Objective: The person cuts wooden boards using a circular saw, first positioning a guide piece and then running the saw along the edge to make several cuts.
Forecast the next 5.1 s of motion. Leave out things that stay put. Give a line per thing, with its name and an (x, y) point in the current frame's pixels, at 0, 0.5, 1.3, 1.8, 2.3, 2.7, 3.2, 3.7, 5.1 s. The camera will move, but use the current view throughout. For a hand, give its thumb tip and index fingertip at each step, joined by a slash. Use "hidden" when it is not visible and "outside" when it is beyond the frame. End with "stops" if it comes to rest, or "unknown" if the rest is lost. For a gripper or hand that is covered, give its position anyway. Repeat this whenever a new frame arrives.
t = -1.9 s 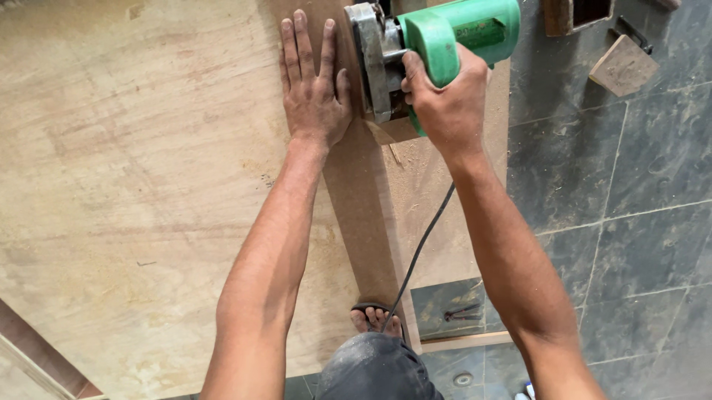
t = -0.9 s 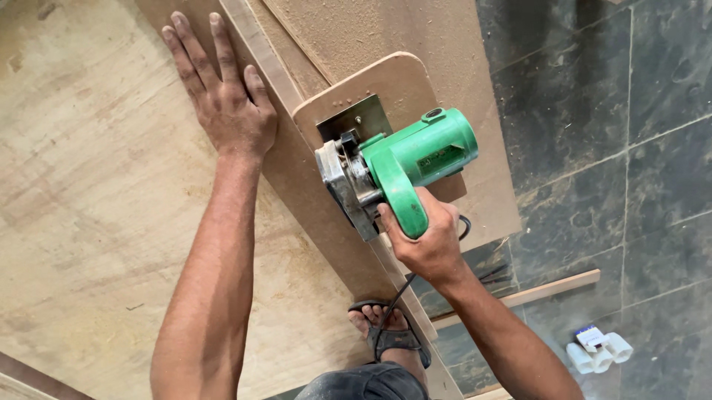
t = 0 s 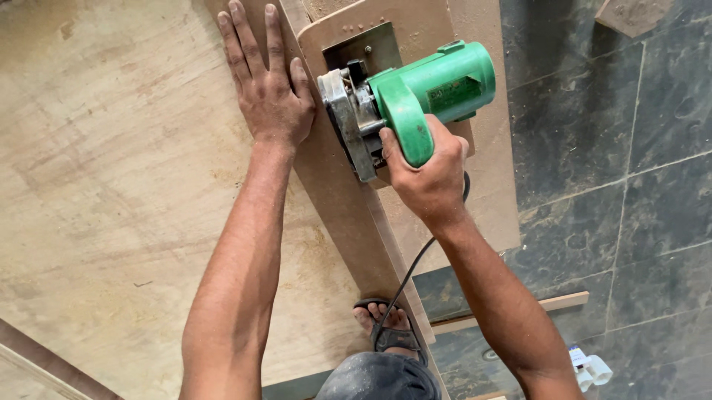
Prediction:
green circular saw with wooden base plate: (396, 98) (391, 98) (405, 122) (232, 373) outside (199, 380) (190, 353) (193, 370) (193, 370)
long brown wooden guide strip: (339, 194) (338, 194) (344, 201) (358, 210) (358, 210) (358, 210) (358, 210) (358, 210) (330, 196)
left hand: (288, 64)/(270, 15) (290, 61)/(271, 14) (298, 75)/(280, 43) (254, 375)/(265, 353) outside outside (189, 377)/(180, 376) (310, 281)/(279, 267) (301, 159)/(280, 122)
right hand: (382, 131)/(397, 137) (381, 127)/(389, 131) (403, 131)/(409, 127) outside (337, 351)/(327, 329) (395, 274)/(396, 260) (395, 257)/(395, 247) (392, 192)/(382, 194) (267, 42)/(279, 88)

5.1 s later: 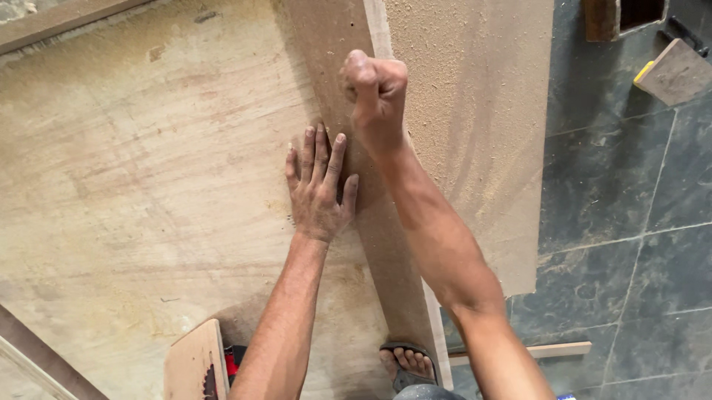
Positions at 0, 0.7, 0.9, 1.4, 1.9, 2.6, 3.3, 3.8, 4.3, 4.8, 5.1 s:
green circular saw with wooden base plate: (206, 364) (206, 364) (206, 364) (206, 364) (206, 364) (215, 357) outside outside outside (508, 397) (506, 384)
long brown wooden guide strip: (375, 211) (378, 205) (376, 197) (371, 205) (384, 186) (402, 254) (393, 235) stops
left hand: (356, 173)/(341, 135) (358, 175)/(341, 137) (358, 171)/(342, 134) (358, 173)/(342, 135) (356, 175)/(338, 145) (235, 378)/(205, 389) outside outside outside (392, 346)/(383, 350) (401, 272)/(400, 246)
right hand: (360, 63)/(357, 106) (406, 51)/(390, 98) (445, 72)/(426, 108) (401, 122)/(389, 151) (383, 283)/(378, 252) (378, 257)/(373, 230) outside outside outside outside outside

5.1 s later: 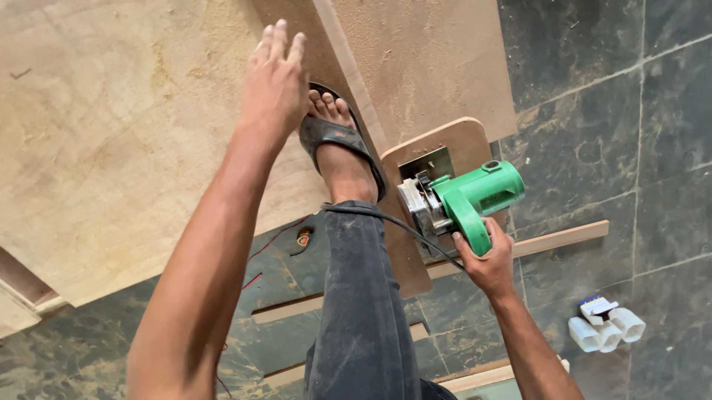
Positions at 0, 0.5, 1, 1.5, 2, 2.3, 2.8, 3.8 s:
green circular saw with wooden base plate: (451, 198) (439, 182) (420, 140) (400, 84) outside outside outside outside
long brown wooden guide strip: (317, 61) (313, 66) (312, 59) (309, 67) (298, 43) (297, 32) outside outside
left hand: (303, 81)/(293, 42) (312, 65)/(301, 20) (322, 83)/(295, 8) (313, 29)/outside outside outside outside outside
right hand: (455, 233)/(465, 227) (444, 215)/(456, 215) (422, 170)/(435, 171) (401, 116)/(415, 117) (379, 33)/(394, 39) outside outside outside

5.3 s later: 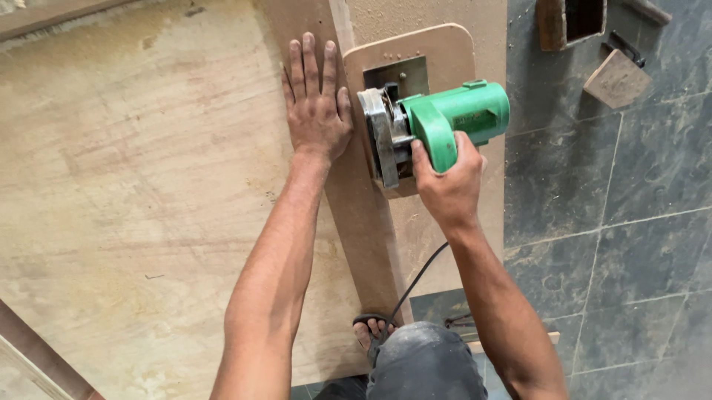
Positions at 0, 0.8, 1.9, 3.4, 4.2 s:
green circular saw with wooden base plate: (423, 120) (414, 6) (419, 49) outside (306, 321)
long brown wooden guide strip: (354, 194) (338, 177) (352, 181) (338, 183) outside
left hand: (340, 89)/(330, 45) (342, 88)/(329, 41) (345, 87)/(334, 40) (350, 85)/(337, 36) (310, 329)/(318, 317)
right hand: (413, 141)/(427, 148) (396, 3)/(403, 4) (409, 54)/(423, 64) outside outside

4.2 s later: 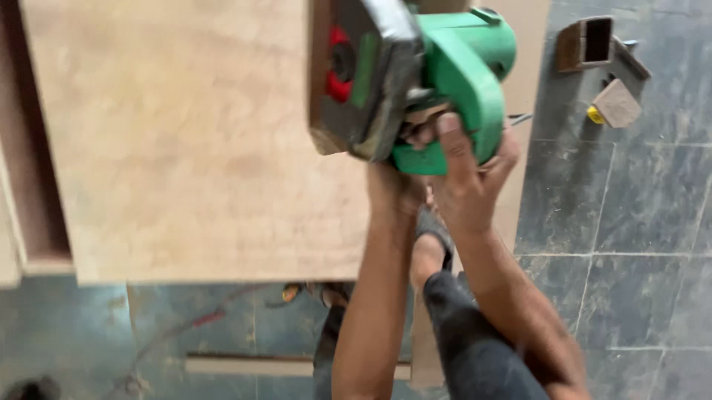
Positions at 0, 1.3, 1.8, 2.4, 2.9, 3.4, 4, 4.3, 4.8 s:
green circular saw with wooden base plate: (406, 83) (215, 310) (222, 283) (225, 276) stops
long brown wooden guide strip: (424, 333) (424, 333) (424, 333) (424, 333) (435, 202) (464, 176) (464, 165) stops
large plywood sheet: (211, 122) (211, 122) (211, 122) (211, 122) (211, 122) (211, 122) (302, 107) (302, 111) (277, 112)
left hand: (383, 128)/(396, 118) (182, 339)/(180, 351) (205, 302)/(197, 310) (269, 298)/(260, 296) (386, 231)/(388, 218) (311, 247)/(324, 246) (224, 215)/(233, 210) (219, 219)/(230, 217) (193, 217)/(204, 229)
right hand: (449, 116)/(445, 102) (148, 259)/(110, 244) unknown

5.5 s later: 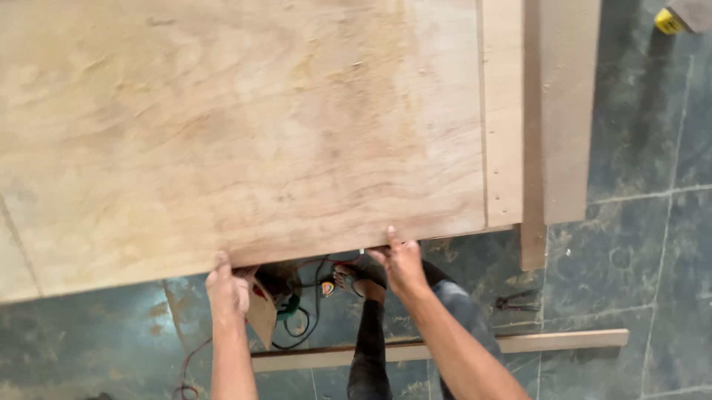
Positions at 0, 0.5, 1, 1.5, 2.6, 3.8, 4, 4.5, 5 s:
large plywood sheet: (245, 122) (301, 128) (284, 104) (250, 132) (305, 108) (312, 124) (315, 132) (308, 107) (290, 111)
left hand: (217, 249)/(228, 240) (228, 240)/(230, 250) (233, 243)/(234, 256) (234, 238)/(232, 247) (223, 231)/(229, 234) (219, 233)/(223, 220) (219, 234)/(224, 221) (219, 226)/(224, 215) (221, 219)/(224, 216)
right hand: (391, 224)/(376, 233) (430, 235)/(409, 218) (465, 206)/(445, 182) (465, 200)/(445, 176) (456, 208)/(445, 218) (451, 206)/(449, 201) (450, 202)/(445, 199) (455, 200)/(447, 199) (454, 190)/(442, 195)

